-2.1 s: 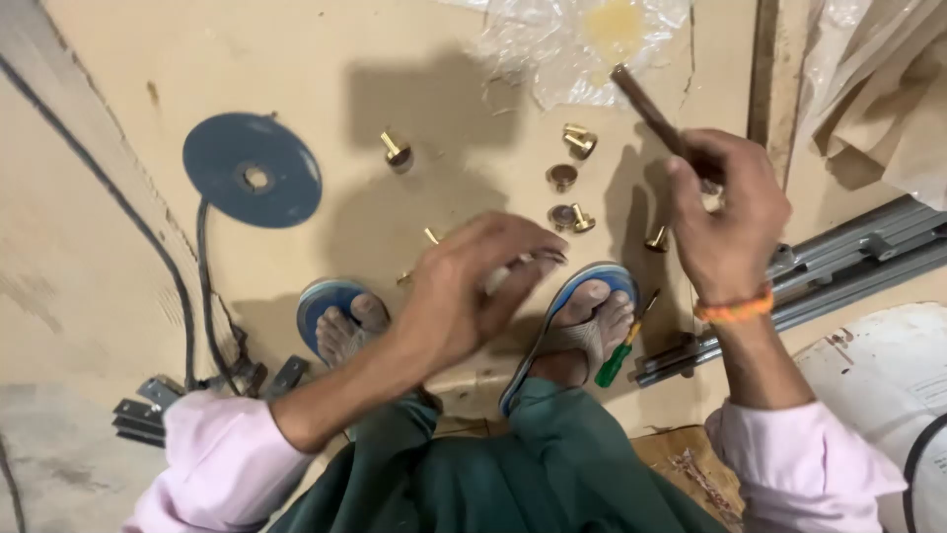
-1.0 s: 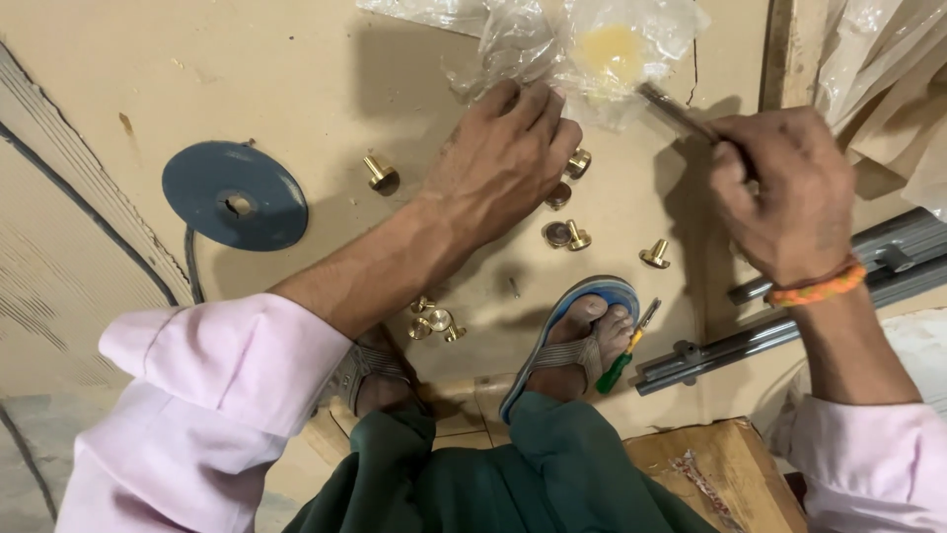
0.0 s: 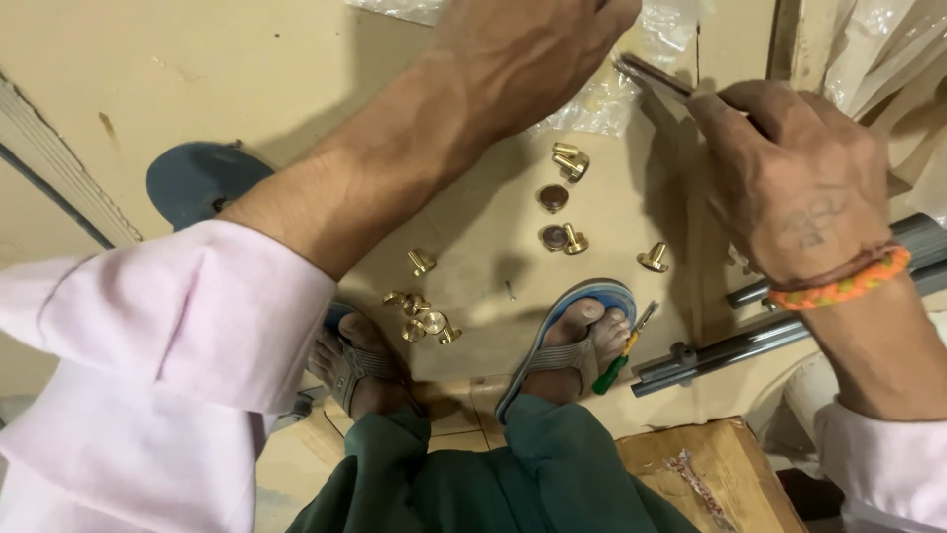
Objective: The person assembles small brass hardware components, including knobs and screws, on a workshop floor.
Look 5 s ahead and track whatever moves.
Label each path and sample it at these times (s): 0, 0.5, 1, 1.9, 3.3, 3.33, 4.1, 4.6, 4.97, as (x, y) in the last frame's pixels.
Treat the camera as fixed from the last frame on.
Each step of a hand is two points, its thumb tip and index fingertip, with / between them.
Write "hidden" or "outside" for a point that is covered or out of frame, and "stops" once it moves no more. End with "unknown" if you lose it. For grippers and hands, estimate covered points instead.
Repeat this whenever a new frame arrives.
thin brown applicator stick: (687, 98) (745, 207) (764, 244) (651, 327) (662, 354) (661, 354) (660, 357) (641, 357) (644, 360)
round brown knob cap: hidden hidden (575, 161) (537, 296) (528, 329) (529, 331) (529, 331) (534, 325) (537, 321)
left hand: outside/(597, 10) (595, 4)/outside (560, 188)/(597, 107) (497, 324)/(558, 223) (484, 365)/(541, 270) (484, 367)/(541, 272) (484, 370)/(546, 273) (494, 364)/(548, 270) (497, 358)/(550, 271)
right hand: (704, 149)/(699, 101) (769, 221)/(757, 194) (782, 271)/(771, 238) (663, 342)/(694, 307) (688, 359)/(705, 368) (685, 358)/(702, 367) (688, 368)/(712, 376) (672, 372)/(688, 361) (685, 378)/(703, 371)

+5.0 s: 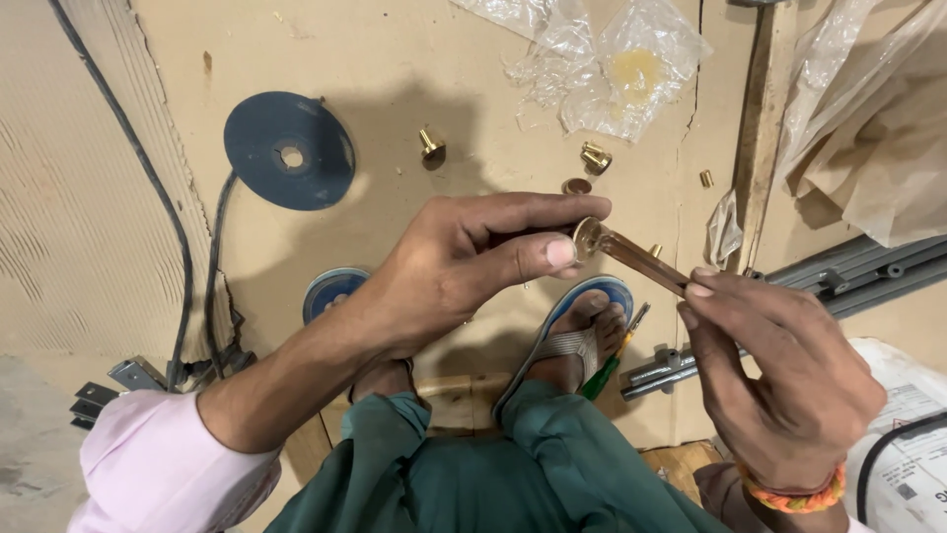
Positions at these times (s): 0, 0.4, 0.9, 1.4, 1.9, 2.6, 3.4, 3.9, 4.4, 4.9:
thin brown applicator stick: (663, 275) (663, 275) (665, 278) (659, 278) (662, 293) (746, 186) (677, 157) stops
round brown knob cap: (587, 237) (588, 238) (590, 242) (587, 240) (587, 234) (543, 217) (551, 323) (560, 354) (650, 311) (625, 331)
left hand: (561, 254)/(594, 209) (563, 253)/(595, 209) (564, 257)/(595, 211) (563, 256)/(592, 212) (562, 248)/(588, 206) (521, 225)/(545, 192) (516, 327)/(563, 291) (526, 355)/(572, 331) (438, 260)/(429, 258) (504, 259)/(503, 242)
right hand: (691, 306)/(706, 287) (689, 305)/(702, 290) (687, 305)/(702, 285) (678, 306)/(691, 288) (685, 327)/(698, 308) (730, 214)/(748, 190) (549, 363)/(594, 280) (565, 392)/(559, 306) (642, 333)/(671, 284) (605, 346)/(649, 303)

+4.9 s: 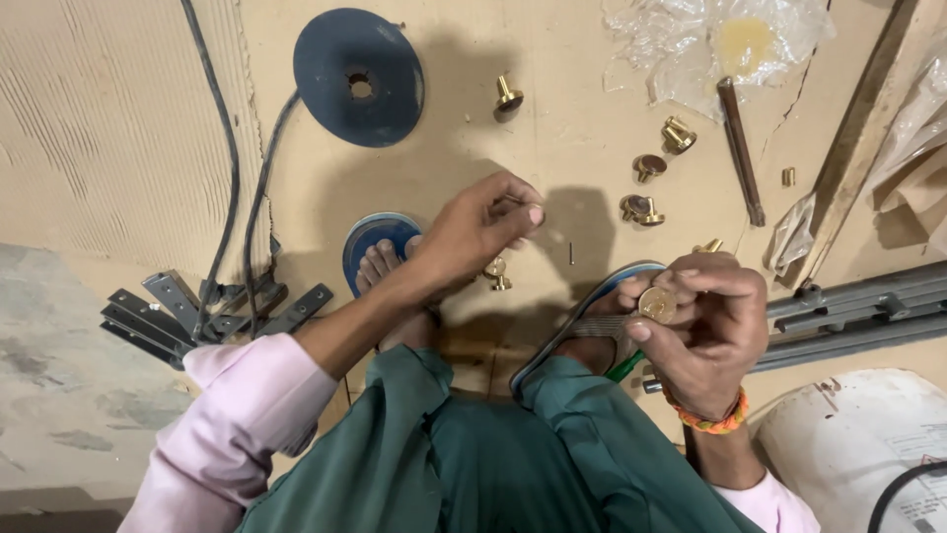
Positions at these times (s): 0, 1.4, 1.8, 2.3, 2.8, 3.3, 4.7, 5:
round brown knob cap: (657, 305) (692, 309) (648, 300) (604, 301) (597, 299) (606, 297) (614, 290) (615, 296)
brass knob with stem: hidden (602, 276) (599, 290) (595, 296) (591, 297) (602, 295) (613, 291) (615, 289)
left hand: (536, 224)/(535, 207) (555, 279)/(610, 242) (555, 307)/(605, 265) (555, 311)/(600, 272) (555, 315)/(598, 272) (568, 313)/(600, 264) (573, 272)/(622, 276) (572, 286)/(621, 266)
right hand: (633, 318)/(687, 279) (701, 337)/(726, 291) (637, 320)/(679, 277) (597, 314)/(625, 277) (590, 311)/(618, 274) (605, 315)/(628, 276) (673, 290)/(666, 259) (671, 298)/(658, 269)

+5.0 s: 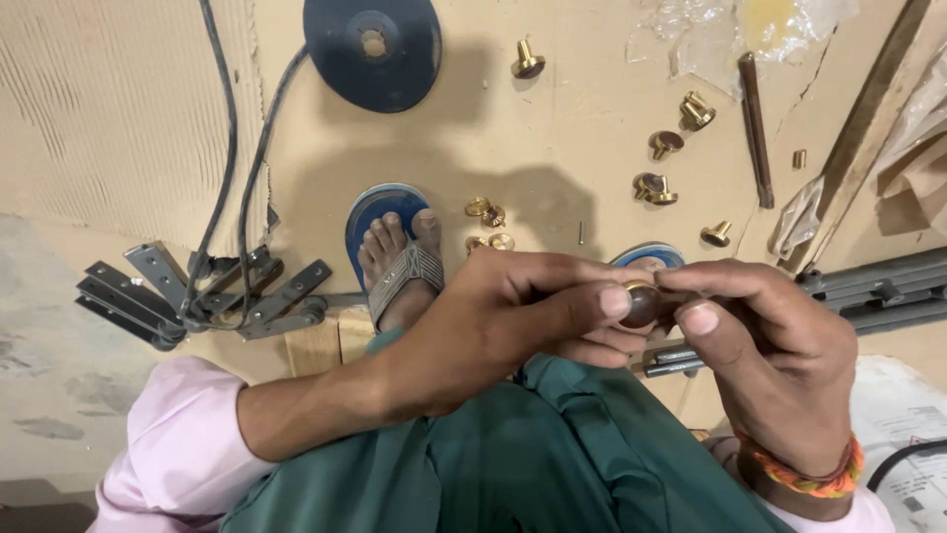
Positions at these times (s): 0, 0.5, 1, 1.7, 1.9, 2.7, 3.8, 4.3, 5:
round brown knob cap: (639, 305) (639, 329) (641, 341) (652, 345) (638, 323) hidden (674, 351) hidden hidden
brass knob with stem: (638, 298) (637, 320) (637, 330) (648, 334) (634, 313) (626, 307) (674, 338) (656, 335) (674, 324)
left hand: (605, 295)/(648, 275) (614, 342)/(650, 298) (601, 356)/(638, 304) (596, 360)/(644, 318) (591, 350)/(639, 297) (623, 360)/(658, 281) (631, 393)/(647, 241) (683, 392)/(717, 315) (692, 359)/(716, 307)
right hand: (693, 308)/(680, 278) (662, 340)/(675, 302) (645, 351)/(700, 330) (651, 351)/(733, 382) (637, 338)/(698, 311) (651, 337)/(665, 314) (677, 356)/(677, 318) (683, 362)/(685, 325) (704, 342)/(703, 319)

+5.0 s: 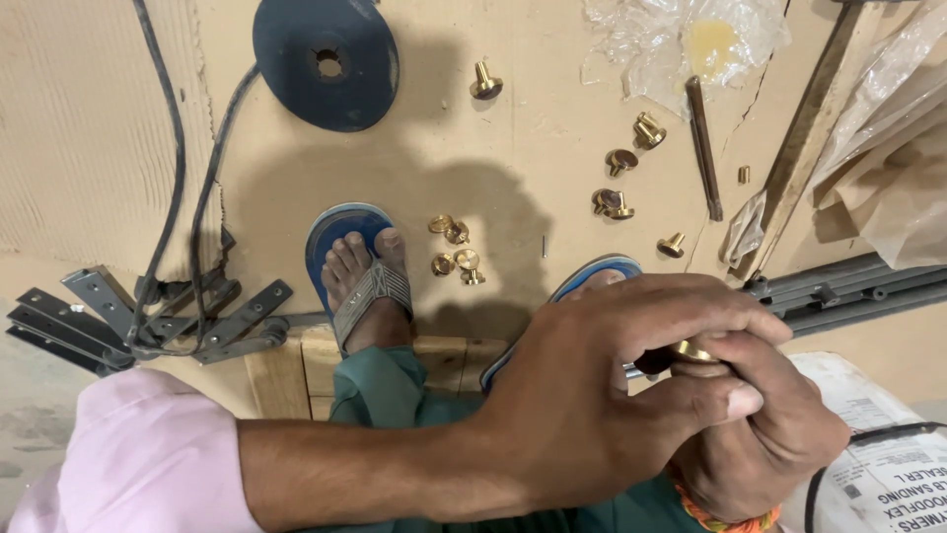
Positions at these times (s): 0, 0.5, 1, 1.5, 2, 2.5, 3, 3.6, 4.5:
round brown knob cap: hidden hidden (737, 316) (726, 324) (716, 341) hidden hidden hidden (741, 311)
brass knob with stem: (694, 351) (695, 347) (730, 302) (720, 310) (716, 329) (713, 340) (711, 337) (714, 318) (748, 296)
left hand: (728, 396)/(745, 339) (737, 392)/(755, 327) (719, 335)/(748, 251) (708, 315)/(727, 259) (702, 318)/(727, 267) (753, 430)/(794, 284) (794, 419)/(813, 334) (800, 388)/(810, 324) (743, 308)/(747, 278)
right hand: (717, 367)/(715, 343) (720, 367)/(721, 348) (756, 322)/(737, 262) (742, 342)/(714, 290) (688, 355)/(706, 297) (692, 355)/(702, 316) (720, 352)/(724, 331) (726, 326)/(725, 310) (718, 335)/(767, 298)

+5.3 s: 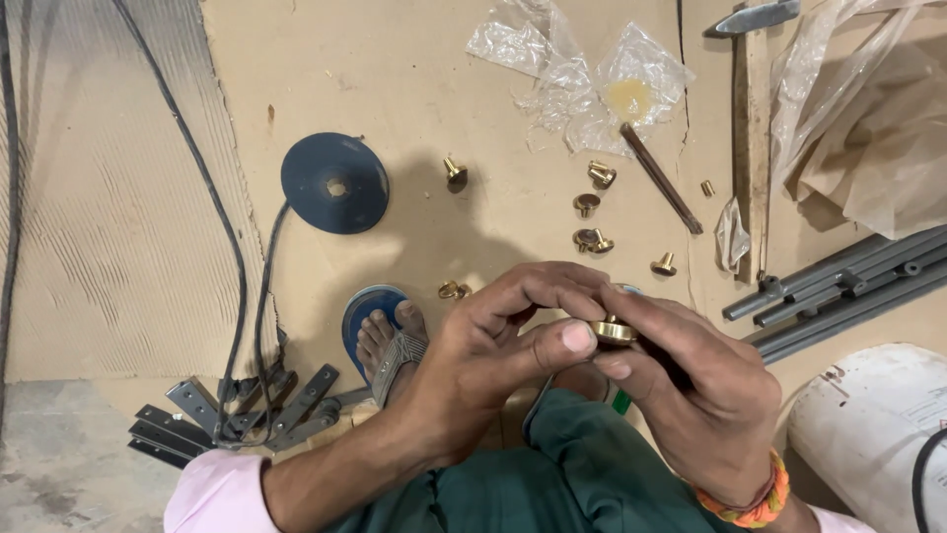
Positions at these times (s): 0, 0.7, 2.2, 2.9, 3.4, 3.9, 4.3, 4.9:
brass knob with stem: (613, 330) (610, 355) (623, 336) (613, 334) (613, 343) (599, 355) (587, 350) (595, 344)
left hand: (571, 331)/(588, 320) (637, 403)/(653, 328) (594, 364)/(628, 292) (565, 335)/(593, 314) (575, 357)/(574, 325) (612, 420)/(628, 313) (624, 405)/(634, 329) (640, 396)/(641, 342)
right hand: (606, 355)/(622, 297) (631, 372)/(628, 336) (636, 352)/(656, 310) (615, 360)/(629, 307) (615, 364)/(612, 310) (610, 368)/(604, 329) (617, 369)/(607, 329) (622, 347)/(619, 327)

